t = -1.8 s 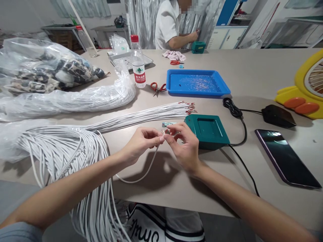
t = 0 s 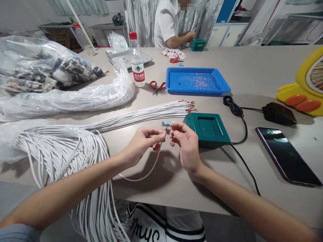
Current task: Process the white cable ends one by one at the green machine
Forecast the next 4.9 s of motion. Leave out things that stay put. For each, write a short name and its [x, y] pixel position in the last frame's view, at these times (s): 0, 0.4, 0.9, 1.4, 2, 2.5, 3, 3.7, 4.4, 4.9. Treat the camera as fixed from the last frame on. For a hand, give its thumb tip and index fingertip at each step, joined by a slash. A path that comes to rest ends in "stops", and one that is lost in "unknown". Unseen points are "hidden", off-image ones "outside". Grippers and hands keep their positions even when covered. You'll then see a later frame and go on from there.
white cable: [145, 177] [145, 177] [144, 177] [144, 177] [146, 175] [143, 180] [144, 178] [140, 184] stops
left hand: [167, 137]/[165, 139] [167, 137]/[165, 138] [166, 136]/[164, 138] [168, 138]/[165, 139] [164, 133]/[162, 134] [165, 133]/[163, 138] [167, 134]/[163, 139] [169, 137]/[163, 145] stops
right hand: [174, 130]/[171, 128] [172, 133]/[166, 125] [174, 130]/[169, 131] [167, 129]/[166, 135] [165, 133]/[166, 139] [170, 131]/[165, 126] [165, 134]/[161, 134] [166, 132]/[165, 138] [168, 133]/[165, 132] [171, 133]/[167, 129]

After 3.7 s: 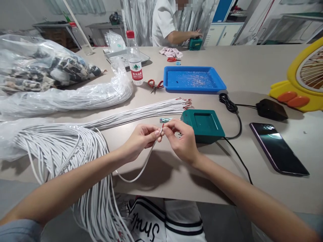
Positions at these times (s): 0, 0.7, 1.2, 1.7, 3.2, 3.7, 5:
white cable: [139, 175] [141, 175] [141, 175] [144, 174] [138, 167] [141, 165] [144, 167]
left hand: [167, 131]/[161, 139] [167, 131]/[163, 138] [166, 132]/[162, 138] [166, 132]/[164, 137] [159, 132]/[162, 136] [160, 126]/[158, 124] [159, 127]/[160, 123]
right hand: [164, 127]/[163, 133] [166, 128]/[163, 126] [169, 128]/[165, 124] [165, 128]/[165, 133] [162, 129]/[164, 135] [171, 125]/[169, 124] [173, 116]/[173, 111]

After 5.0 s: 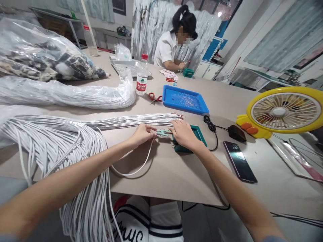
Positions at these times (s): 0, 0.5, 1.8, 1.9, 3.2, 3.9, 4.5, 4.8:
white cable: [138, 170] [137, 173] [126, 197] stops
white cable: hidden hidden [135, 122] [135, 122] [144, 159] [148, 161] [145, 166] [145, 166]
left hand: [158, 134]/[158, 131] [162, 133]/[162, 128] [138, 124]/[138, 129] [137, 124]/[138, 127] [167, 141]/[161, 149] [166, 141]/[165, 145] [167, 143]/[164, 146] [166, 144]/[162, 146]
right hand: [170, 127]/[169, 122] [160, 136]/[156, 136] [168, 137]/[164, 145] [166, 139]/[164, 146] [174, 133]/[165, 135] [167, 138]/[165, 140] [163, 139]/[166, 131] [163, 139]/[164, 136]

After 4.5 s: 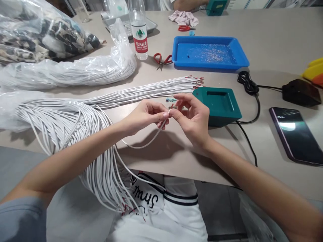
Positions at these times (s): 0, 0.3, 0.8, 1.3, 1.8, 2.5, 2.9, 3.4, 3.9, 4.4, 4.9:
right hand: [169, 110]/[172, 98] [168, 110]/[170, 106] [176, 106]/[173, 109] [171, 105]/[171, 109] [172, 109]/[172, 106] [168, 111]/[165, 105] [169, 111]/[169, 109] [169, 111]/[167, 104] [171, 110]/[174, 113] [170, 109]/[170, 114] [168, 108]/[171, 113]

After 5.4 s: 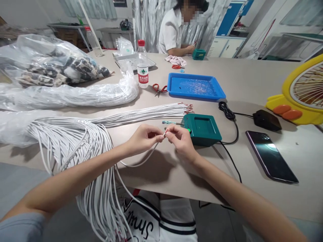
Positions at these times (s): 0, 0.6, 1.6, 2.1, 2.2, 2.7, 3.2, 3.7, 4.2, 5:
white cable: [141, 163] [138, 165] [136, 154] [141, 157] [142, 159] [142, 157] [141, 157] [140, 158] [136, 161] [133, 174]
left hand: [165, 136]/[162, 141] [164, 134]/[161, 138] [157, 134]/[161, 140] [159, 127]/[160, 123] [160, 128]/[162, 122] [160, 126]/[162, 121] [160, 128]/[161, 124] [159, 127]/[160, 124] [160, 123]/[161, 119] outside/[174, 230]
right hand: [164, 133]/[166, 136] [169, 133]/[162, 128] [160, 137]/[164, 142] [173, 125]/[172, 122] [173, 125]/[173, 120] [174, 126]/[176, 124] [172, 126]/[173, 127] [171, 117]/[172, 116] [163, 136]/[157, 134] [156, 150]/[151, 150]

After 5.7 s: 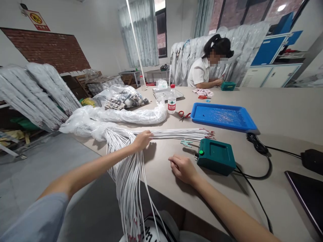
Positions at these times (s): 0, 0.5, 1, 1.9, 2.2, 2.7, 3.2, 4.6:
white cable: [149, 136] [146, 134] [169, 198] [166, 168] [165, 167] [164, 168] [165, 172] [166, 173]
left hand: [154, 139]/[155, 141] [151, 133]/[150, 133] [174, 202]/[166, 201] [188, 150]/[184, 157] [188, 149]/[184, 156] [186, 148]/[183, 153] [188, 155]/[185, 158] [189, 156]/[186, 160]
right hand: [173, 163]/[168, 163] [172, 164]/[168, 164] [174, 162]/[169, 162] [188, 147]/[183, 150] [187, 149]/[183, 150] [196, 145]/[194, 147] [190, 153]/[189, 147] [191, 151]/[189, 149]

